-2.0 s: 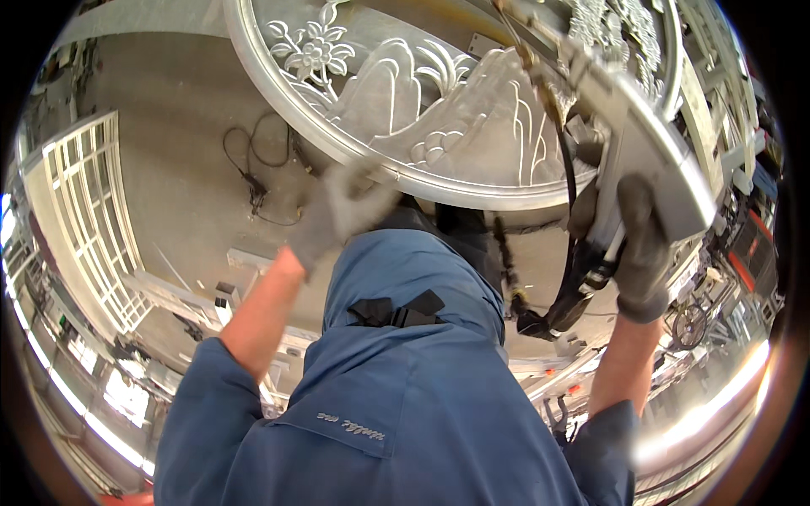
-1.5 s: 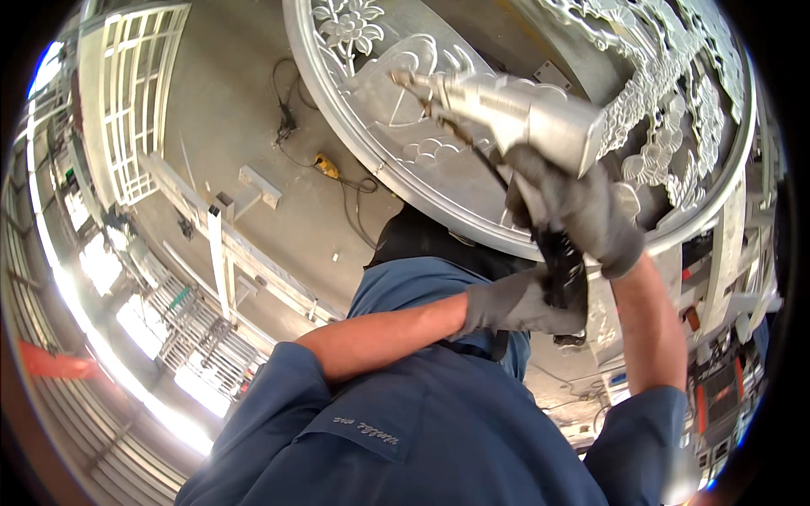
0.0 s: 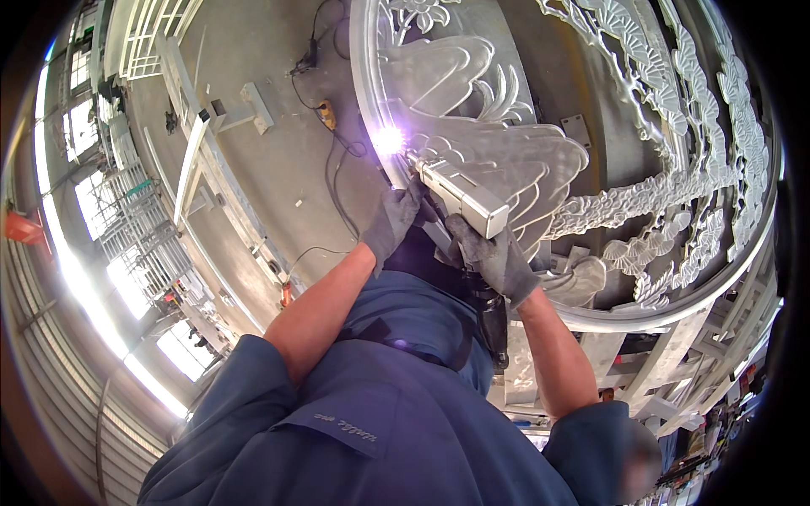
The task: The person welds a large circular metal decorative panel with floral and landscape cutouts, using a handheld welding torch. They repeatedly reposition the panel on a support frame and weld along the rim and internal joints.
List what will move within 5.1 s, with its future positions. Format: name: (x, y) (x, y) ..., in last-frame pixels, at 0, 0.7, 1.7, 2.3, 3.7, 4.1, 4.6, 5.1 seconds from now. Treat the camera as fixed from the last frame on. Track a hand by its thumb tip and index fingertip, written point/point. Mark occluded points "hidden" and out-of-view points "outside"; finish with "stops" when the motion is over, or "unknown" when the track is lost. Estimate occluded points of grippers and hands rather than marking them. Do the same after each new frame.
left hand: (420, 182)/(430, 205) (424, 184)/(427, 196) (423, 179)/(427, 207) (422, 181)/(429, 195) (420, 178)/(428, 207) (422, 178)/(429, 194) stops

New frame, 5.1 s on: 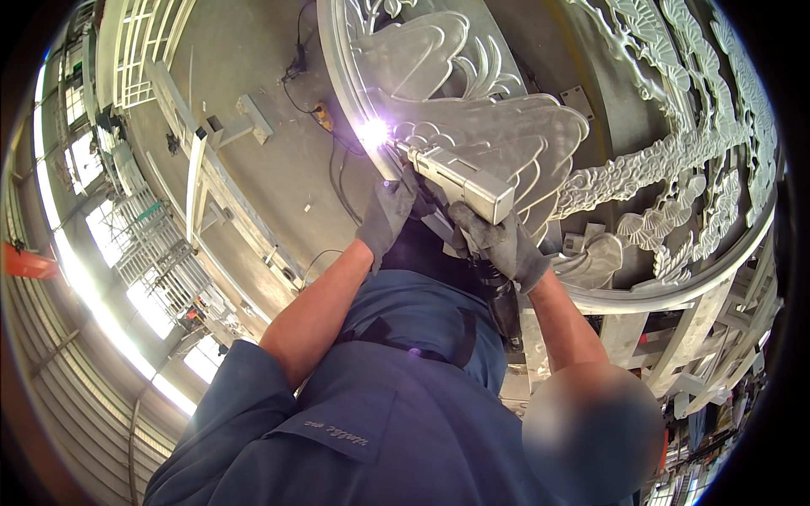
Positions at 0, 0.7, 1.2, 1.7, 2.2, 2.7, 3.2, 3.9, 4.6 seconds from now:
silver handheld laser welding torch with black hose: (464, 187) (585, 122) hidden outside outside outside outside outside outside
left hand: (414, 170)/(421, 179) (473, 263)/(482, 237) (408, 293)/(421, 264) (278, 177)/(296, 158) (310, 164)/(315, 149) (318, 166)/(316, 165) (307, 162)/(308, 169) (301, 171)/(312, 168) (305, 183)/(317, 181)
right hand: (456, 205)/(450, 207) (573, 162)/(557, 167) unknown

